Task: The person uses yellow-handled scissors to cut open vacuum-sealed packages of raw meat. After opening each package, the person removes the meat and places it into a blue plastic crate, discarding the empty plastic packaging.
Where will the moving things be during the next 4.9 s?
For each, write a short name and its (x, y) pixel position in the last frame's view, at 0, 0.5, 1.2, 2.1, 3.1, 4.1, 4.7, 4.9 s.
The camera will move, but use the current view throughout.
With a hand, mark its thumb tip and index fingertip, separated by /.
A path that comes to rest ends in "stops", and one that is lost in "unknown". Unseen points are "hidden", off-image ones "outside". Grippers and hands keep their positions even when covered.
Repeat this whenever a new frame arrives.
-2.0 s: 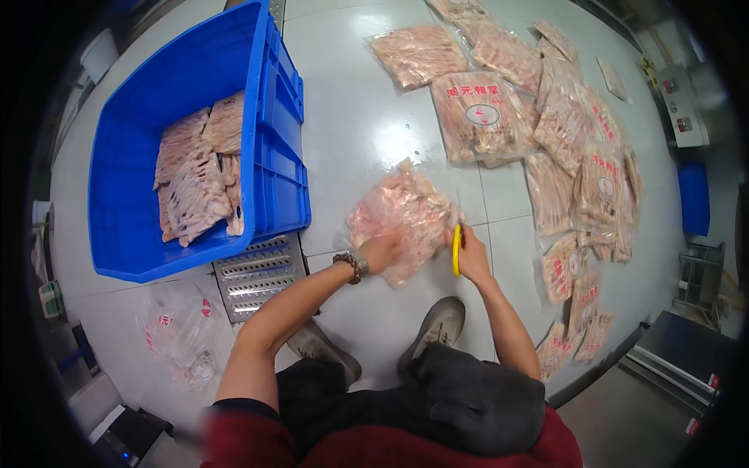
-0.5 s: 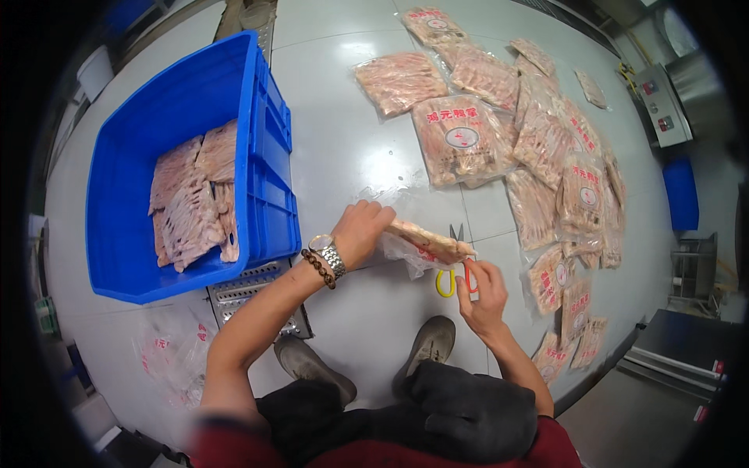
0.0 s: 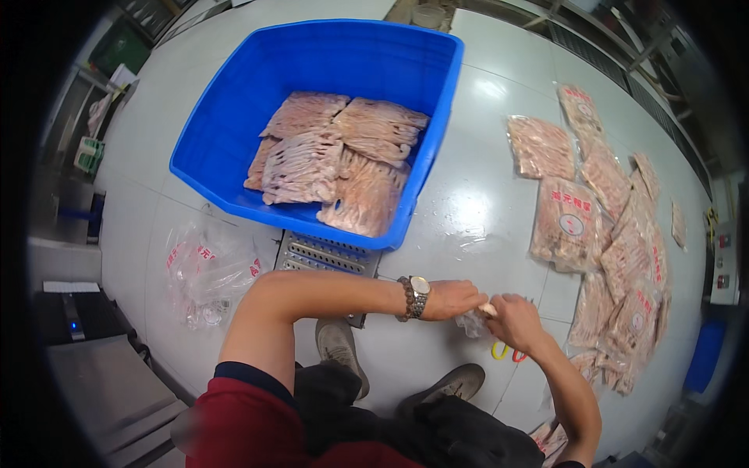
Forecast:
yellow and red scissors: (508, 347) (508, 347) (508, 347) (520, 336) (563, 278) (486, 333) (458, 339) (467, 337)
clear printed plastic bag: (472, 321) (420, 315) (399, 319) (318, 273) (395, 286) stops
slab of frozen meat: (487, 310) (506, 330) (363, 111) (319, 114) stops
clear printed plastic bag: (566, 225) (566, 225) (566, 225) (566, 225) (565, 223) (482, 271) stops
slab of frozen meat: (566, 225) (566, 225) (566, 225) (566, 225) (574, 227) (489, 271) stops
left hand: (468, 310)/(477, 305) (415, 307)/(413, 308) (412, 317)/(420, 312) (275, 267)/(278, 259) (405, 350)/(416, 340) (458, 298)/(459, 292) (453, 299)/(450, 297) (457, 306)/(453, 301)
right hand: (489, 321)/(497, 311) (534, 343)/(538, 332) (381, 80)/(388, 87) (518, 343)/(529, 333) (555, 262)/(563, 267) (477, 329)/(476, 329) (470, 328)/(442, 333) (474, 329)/(451, 331)

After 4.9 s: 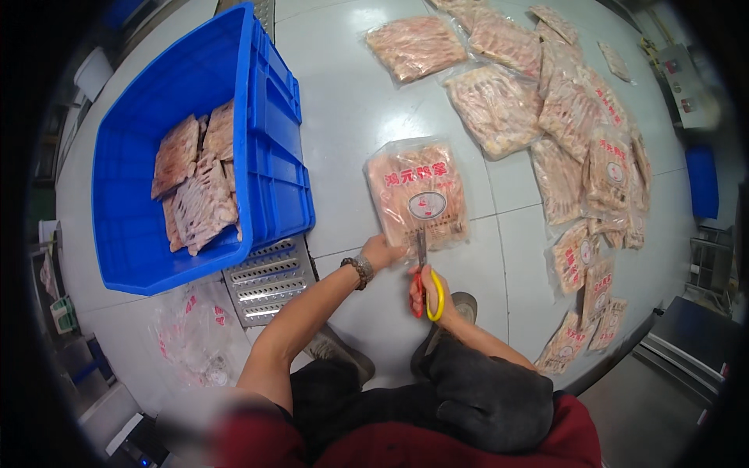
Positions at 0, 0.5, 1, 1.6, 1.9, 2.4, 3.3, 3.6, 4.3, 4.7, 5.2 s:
yellow and red scissors: (425, 276) (445, 224) (455, 257) (422, 236) (416, 205) (457, 275) (455, 274) (453, 220) (491, 255) stops
clear printed plastic bag: (419, 197) (413, 208) (414, 227) (420, 224) (427, 229) (409, 211) (410, 215) (405, 222) (421, 223) (418, 244) (449, 259)
slab of frozen meat: (419, 197) (414, 208) (415, 226) (418, 224) (424, 228) (405, 211) (408, 215) (403, 222) (427, 226) (446, 218) (453, 231)
left hand: (406, 246)/(402, 243) (413, 266)/(408, 262) (374, 253)/(364, 230) (399, 227)/(388, 210) (408, 226)/(402, 219) (414, 240)/(413, 225) (425, 259)/(429, 220) (422, 266)/(432, 234) (482, 284)/(486, 273) (449, 296)/(451, 289) (437, 236)/(439, 214)
right hand: (428, 265)/(409, 276) (450, 201)/(435, 219) (445, 249)/(440, 265) (413, 235)/(418, 244) (402, 195)/(412, 222) (456, 269)/(444, 277) (451, 276)/(442, 277) (443, 222)/(439, 220) (455, 246)/(456, 223) stops

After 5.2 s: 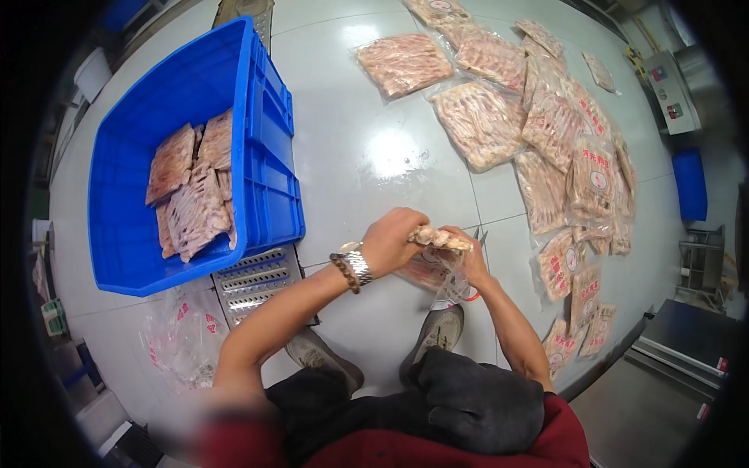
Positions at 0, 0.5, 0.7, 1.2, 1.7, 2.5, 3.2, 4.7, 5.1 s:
yellow and red scissors: (477, 260) (477, 260) (477, 260) (477, 260) (477, 260) (477, 260) (477, 260) (470, 261) (562, 296)
clear printed plastic bag: (435, 269) (436, 281) (413, 264) (411, 249) (405, 253) (433, 256) (351, 290) hidden hidden
slab of frozen meat: (438, 240) (456, 223) (224, 119) (218, 130) stops
slab of frozen meat: (421, 273) (433, 280) (412, 266) (401, 252) (409, 263) (432, 281) (406, 166) hidden hidden
left hand: (422, 245)/(424, 223) (422, 229)/(417, 196) (154, 132)/(163, 115) (167, 148)/(171, 146) (386, 293)/(394, 262) (405, 273)/(392, 249) (309, 295)/(316, 286) (427, 287)/(434, 273) (385, 283)/(387, 273)
right hand: (438, 251)/(439, 233) (462, 243)/(455, 235) (474, 250)/(463, 229) (421, 263)/(425, 256) (437, 261)/(439, 248) (420, 285)/(423, 269) (469, 128)/(458, 107) (464, 277)/(475, 263) (549, 296)/(557, 288)

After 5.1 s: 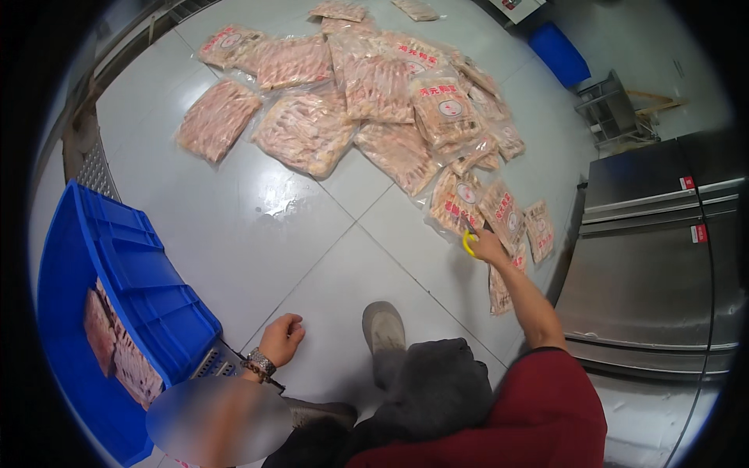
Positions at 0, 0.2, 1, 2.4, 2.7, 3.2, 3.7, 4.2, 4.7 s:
yellow and red scissors: (469, 236) (465, 238) (320, 287) (366, 286) (365, 288) (356, 277) (361, 277) (320, 264) (300, 283)
clear printed plastic bag: (456, 200) (452, 201) (289, 254) (287, 241) (287, 242) (294, 245) (293, 244) (297, 244) (299, 249)
slab of frozen meat: (456, 200) (452, 201) (289, 254) (287, 241) (287, 242) (294, 245) (293, 244) (297, 244) (299, 249)
left hand: (301, 330)/(297, 320) (305, 317)/(301, 308) (274, 294)/(247, 278) (263, 287)/(232, 256) (263, 286)/(233, 257) (269, 287)/(238, 257) (268, 289)/(237, 257) (274, 291)/(241, 263) (295, 303)/(257, 287)
right hand: (460, 241)/(464, 229) (463, 249)/(465, 241) (309, 294)/(311, 286) (356, 306)/(355, 282) (355, 305)/(352, 281) (334, 268)/(337, 291) (344, 286)/(349, 292) (303, 282)/(312, 272) (280, 296)/(289, 281)

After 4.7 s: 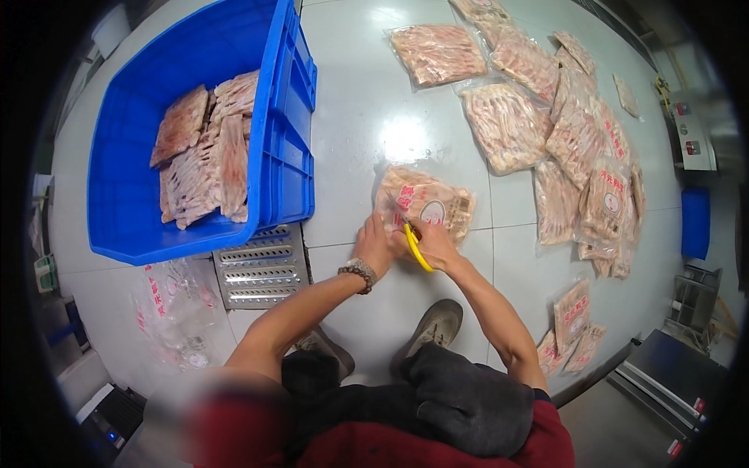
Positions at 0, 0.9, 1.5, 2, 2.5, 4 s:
yellow and red scissors: (410, 238) (441, 244) (452, 229) (436, 235) (456, 272) (479, 261)
clear printed plastic bag: (424, 211) (425, 221) (422, 243) (428, 244) (421, 245) (412, 242)
slab of frozen meat: (424, 211) (425, 221) (422, 243) (428, 244) (421, 245) (412, 242)
left hand: (394, 250)/(374, 211) (408, 214)/(404, 202) (405, 232)/(403, 225) (414, 245)/(412, 223) (414, 241)/(418, 224) (417, 275)/(415, 266)
right hand: (397, 236)/(410, 230) (433, 237)/(430, 247) (450, 218)/(437, 236) (435, 216)/(423, 237) (461, 259)/(444, 272) (465, 261)/(473, 252)

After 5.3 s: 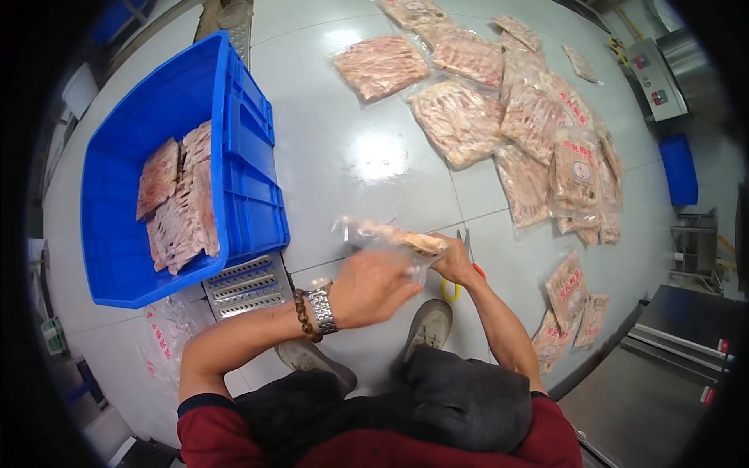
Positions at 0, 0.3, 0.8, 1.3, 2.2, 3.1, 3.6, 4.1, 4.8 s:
yellow and red scissors: (463, 262) (463, 262) (463, 262) (463, 262) (463, 262) (463, 262) (469, 269) (459, 269) (488, 169)
clear printed plastic bag: (392, 243) (398, 251) (386, 254) (385, 262) (328, 314) (179, 339) stops
slab of frozen meat: (403, 239) (416, 247) (410, 247) (418, 249) (482, 212) (167, 225) stops
left hand: (418, 283)/(404, 276) (372, 234)/(361, 223) (359, 250)/(364, 234) (354, 247)/(356, 239) (276, 313)/(273, 309) (203, 356)/(198, 348) (317, 316)/(317, 308) (333, 310)/(331, 306) (364, 330)/(368, 322)
right hand: (430, 256)/(424, 242) (438, 264)/(431, 245) (425, 265)/(413, 250) (421, 281)/(422, 264) (528, 225)/(517, 221) (210, 191)/(210, 175) (459, 281)/(467, 266) (455, 282)/(468, 262) (487, 179)/(488, 172)

